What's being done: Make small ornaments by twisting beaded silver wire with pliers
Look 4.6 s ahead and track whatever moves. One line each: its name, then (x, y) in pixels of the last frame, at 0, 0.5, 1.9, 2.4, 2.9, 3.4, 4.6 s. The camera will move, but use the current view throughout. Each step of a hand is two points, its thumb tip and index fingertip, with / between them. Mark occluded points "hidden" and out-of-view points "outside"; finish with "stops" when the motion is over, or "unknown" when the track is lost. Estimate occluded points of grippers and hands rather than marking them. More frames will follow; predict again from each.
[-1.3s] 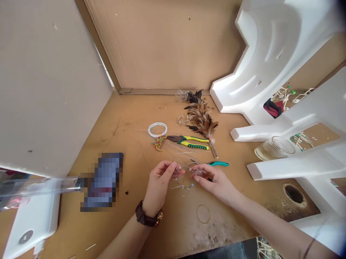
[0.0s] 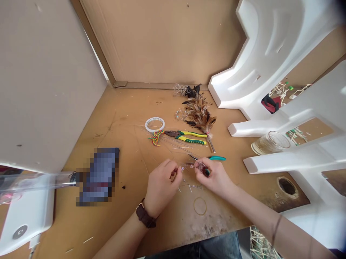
beaded silver wire ornament: (188, 177) (191, 178) (192, 173) (190, 176) (187, 176) (189, 180) (191, 188)
left hand: (179, 169)/(177, 177) (180, 167)/(184, 167) (179, 168)/(183, 165) (177, 168)/(184, 163) (175, 169)/(181, 165) (175, 168)/(179, 169) (184, 171)/(183, 179)
right hand: (197, 170)/(195, 169) (201, 168)/(197, 167) (203, 167)/(199, 167) (203, 168)/(198, 167) (200, 172)/(193, 170) (201, 173)/(196, 172) (194, 188)/(192, 191)

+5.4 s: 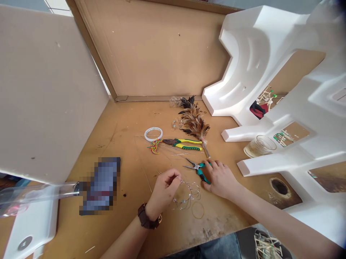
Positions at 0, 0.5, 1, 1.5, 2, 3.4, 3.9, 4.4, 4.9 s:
teal-handled needle-nose pliers: (200, 168) (214, 170) (210, 182) (213, 185) (217, 178) (218, 175) (209, 176) (208, 178) (205, 178)
beaded silver wire ornament: (186, 194) (186, 197) (187, 200) (188, 199) (188, 188) (185, 180) (185, 181) (186, 183) (185, 184)
left hand: (181, 177)/(180, 184) (180, 179)/(179, 186) (183, 183)/(182, 189) (183, 182)/(182, 189) (180, 174)/(180, 169) stops
right hand: (205, 181)/(205, 164) (227, 180)/(214, 167) (227, 186)/(216, 177) (231, 191)/(221, 184) (234, 186)/(227, 182) (231, 183)/(222, 173) (220, 182)/(212, 172) (219, 181)/(213, 173) (213, 182)/(210, 171)

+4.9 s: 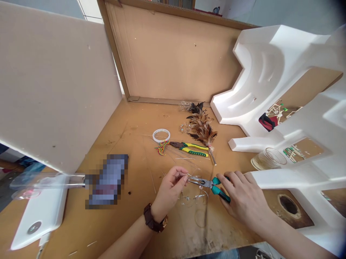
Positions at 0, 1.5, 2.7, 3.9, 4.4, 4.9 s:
beaded silver wire ornament: (192, 189) (194, 187) (188, 180) (193, 175) (193, 176) (197, 176)
left hand: (189, 176)/(187, 174) (189, 177)/(187, 173) (185, 172)/(183, 172) (183, 171)/(185, 169) (185, 174)/(186, 174) (187, 175)/(192, 172)
right hand: (220, 190)/(217, 178) (225, 190)/(219, 180) (225, 195)/(219, 180) (200, 164)/(193, 167) (202, 164)/(198, 168) (205, 163)/(206, 168)

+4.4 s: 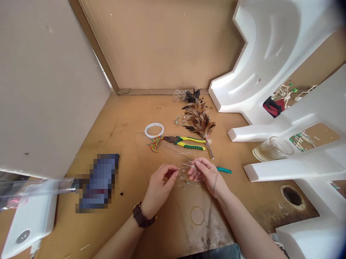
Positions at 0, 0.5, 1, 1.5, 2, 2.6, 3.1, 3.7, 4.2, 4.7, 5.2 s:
beaded silver wire ornament: (187, 175) (190, 174) (188, 172) (187, 179) (179, 160) (182, 162) (182, 164) stops
left hand: (178, 173)/(179, 172) (179, 174)/(185, 170) (182, 178)/(184, 171) (183, 178)/(187, 174) (168, 165)/(166, 159) (176, 170)/(172, 161) (177, 171)/(173, 162) (177, 171)/(174, 162) (179, 172)/(175, 163) (179, 173)/(175, 164) (178, 175)/(179, 161)
right hand: (196, 161)/(192, 165) (200, 160)/(202, 164) (198, 160)/(197, 165) (191, 168)/(192, 171) (201, 161)/(200, 168) (191, 167)/(195, 161) (195, 170)/(188, 166) (193, 174)/(188, 161) (195, 169)/(196, 155) (197, 169)/(191, 162) (196, 165)/(193, 160)

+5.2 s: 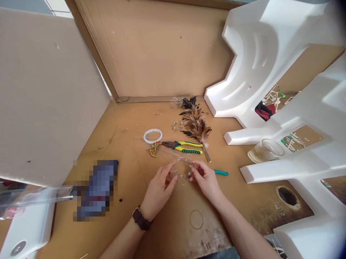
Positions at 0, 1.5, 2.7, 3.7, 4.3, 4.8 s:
beaded silver wire ornament: (182, 168) (180, 170) (186, 187) (188, 190) (193, 186) (192, 180)
left hand: (177, 178)/(177, 164) (178, 178)/(172, 166) (183, 191)/(183, 178) (183, 195)/(186, 189) (186, 199)/(183, 169) (199, 208)/(190, 170)
right hand: (193, 168)/(190, 164) (185, 188)/(186, 163) (187, 196)/(180, 174) (188, 197)/(180, 172) (188, 192)/(186, 178) (189, 180)/(186, 172)

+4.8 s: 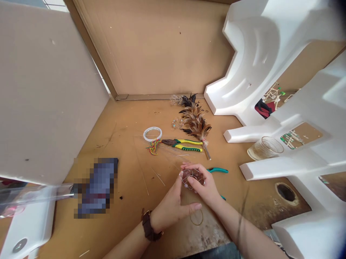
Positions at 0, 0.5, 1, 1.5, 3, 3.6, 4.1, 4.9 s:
beaded silver wire ornament: (192, 178) (190, 180) (188, 179) (185, 178) (182, 172) (182, 169) (183, 171) (185, 173)
left hand: (199, 205)/(190, 168) (193, 189)/(194, 171) (187, 184)/(191, 179) (183, 179)/(186, 175) (168, 168)/(169, 164) (169, 168)/(169, 164) (171, 170)/(172, 165) (184, 184)/(173, 159)
right hand: (189, 177)/(186, 170) (192, 173)/(189, 170) (199, 172)/(193, 161) (192, 170)/(189, 164) (195, 168)/(190, 163) (195, 166)/(188, 168) stops

